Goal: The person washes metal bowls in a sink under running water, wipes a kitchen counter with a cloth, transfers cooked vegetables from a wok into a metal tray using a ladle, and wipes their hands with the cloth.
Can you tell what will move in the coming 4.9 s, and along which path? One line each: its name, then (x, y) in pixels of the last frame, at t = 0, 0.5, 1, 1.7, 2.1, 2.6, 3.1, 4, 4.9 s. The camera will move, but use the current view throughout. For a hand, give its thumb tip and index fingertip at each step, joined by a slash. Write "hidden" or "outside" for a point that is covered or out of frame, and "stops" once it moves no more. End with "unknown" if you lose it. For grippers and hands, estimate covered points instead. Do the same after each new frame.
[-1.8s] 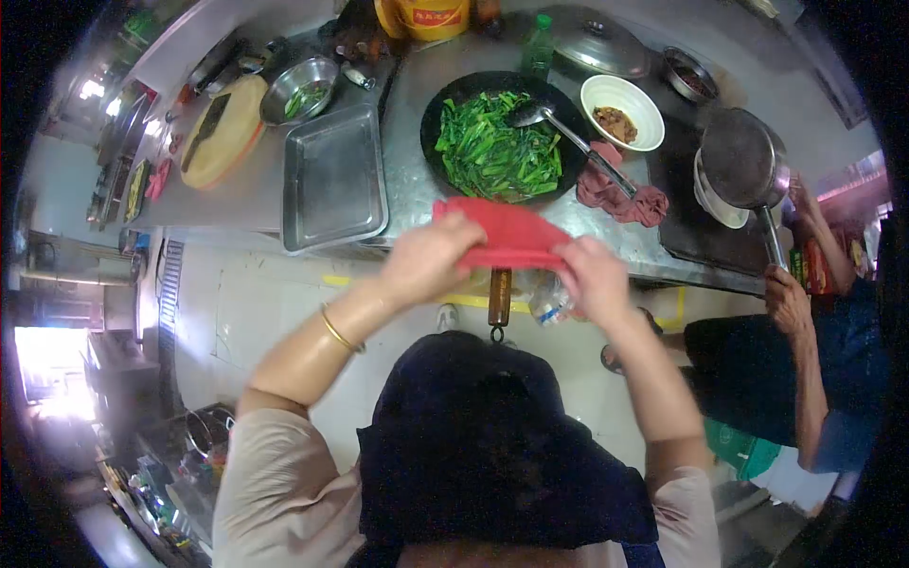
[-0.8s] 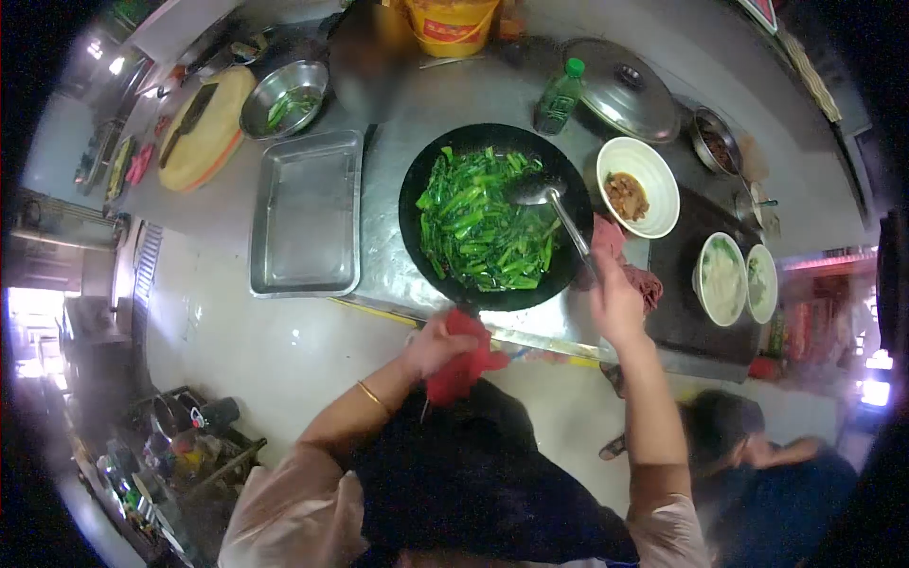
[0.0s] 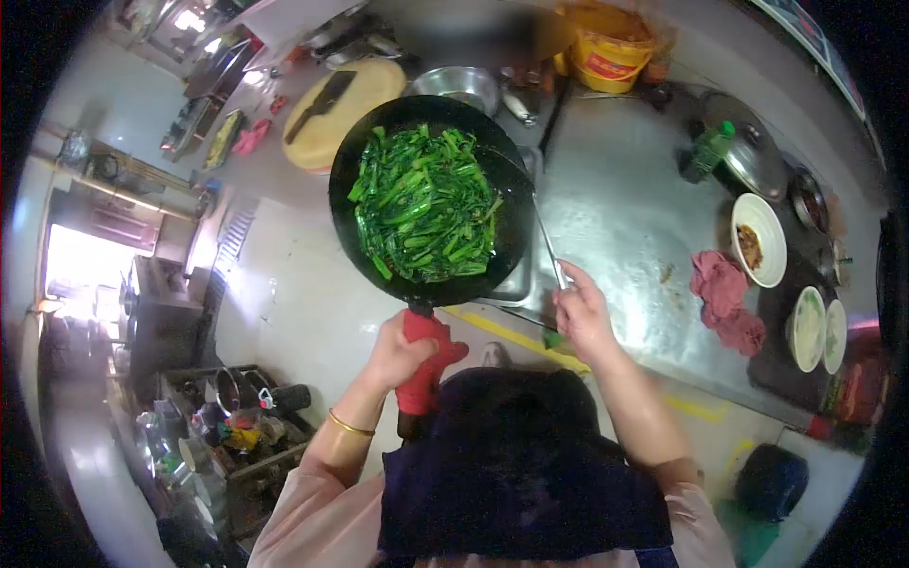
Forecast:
red cloth: (425, 358) (392, 337) (433, 323) (458, 311) (454, 313) (447, 316) (440, 319) (384, 467) (324, 343)
black wok: (432, 200) (370, 201) (395, 189) (417, 170) (423, 160) (418, 160) (405, 156) (314, 385) (325, 229)
perforated metal ladle: (538, 216) (482, 205) (511, 194) (551, 242) (515, 220) (525, 201) (540, 241) (638, 217) (646, 198)
cooked green vegetables: (423, 203) (415, 212) (474, 216) (496, 217) stops
left hand: (437, 342)/(437, 324) (399, 320)/(391, 310) (441, 313)/(423, 303) (465, 302)/(446, 296) (465, 312)/(441, 298) (458, 316)/(435, 304) (448, 318)/(427, 305) (347, 455)/(363, 442) (314, 321)/(326, 313)
right hand: (564, 294)/(561, 264) (508, 271)/(504, 243) (552, 256)/(542, 230) (614, 290)/(606, 266) (591, 276)/(580, 248) (586, 261)/(580, 231) (606, 297)/(598, 268) (644, 256)/(641, 262) (591, 259)/(597, 249)

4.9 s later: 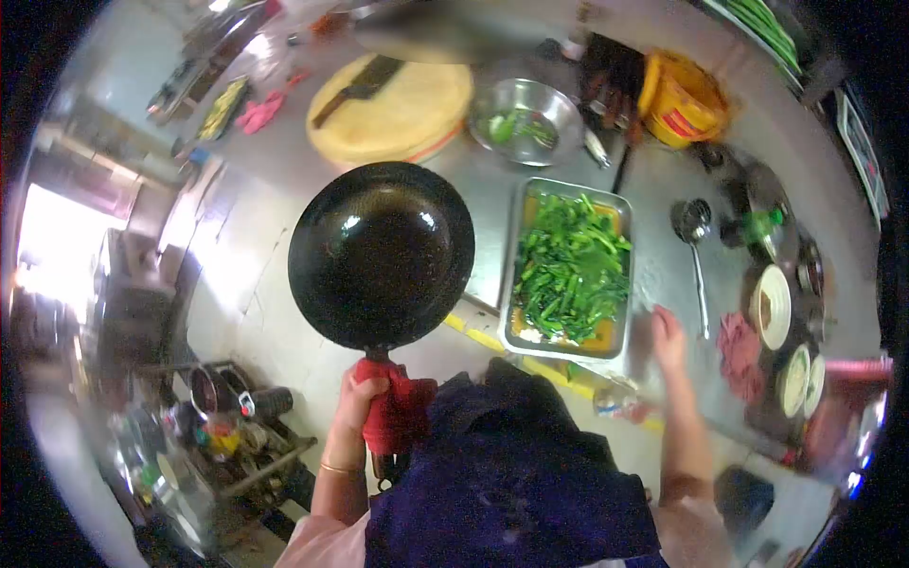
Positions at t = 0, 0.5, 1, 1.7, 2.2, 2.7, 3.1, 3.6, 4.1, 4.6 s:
red cloth: (393, 408) (406, 358) (444, 348) (601, 285) (548, 347) (663, 413) (687, 325) (709, 316) (706, 308) (708, 389)
black wok: (381, 256) (429, 225) (434, 216) stops
rectangular metal tray: (570, 270) (595, 291) (635, 307) (631, 308) (619, 289) (619, 275) stops
cooked green vegetables: (571, 266) (597, 286) (637, 303) (636, 302) (624, 284) (622, 272) stops
left hand: (382, 382)/(391, 368) (409, 327)/(410, 328) (450, 338)/(448, 322) (592, 295)/(605, 289) (537, 366)/(544, 367) (666, 397)/(675, 382) (592, 357)/(603, 362) (583, 339)/(593, 344) stops
right hand: (653, 321)/(656, 310) (644, 328)/(641, 325) (679, 343)/(675, 338) (674, 343)/(672, 338) (665, 328)/(663, 323) (649, 432)/(670, 409) (671, 348)/(679, 322) (702, 341)/(707, 321) (702, 335)/(704, 310) (702, 412)/(709, 393)

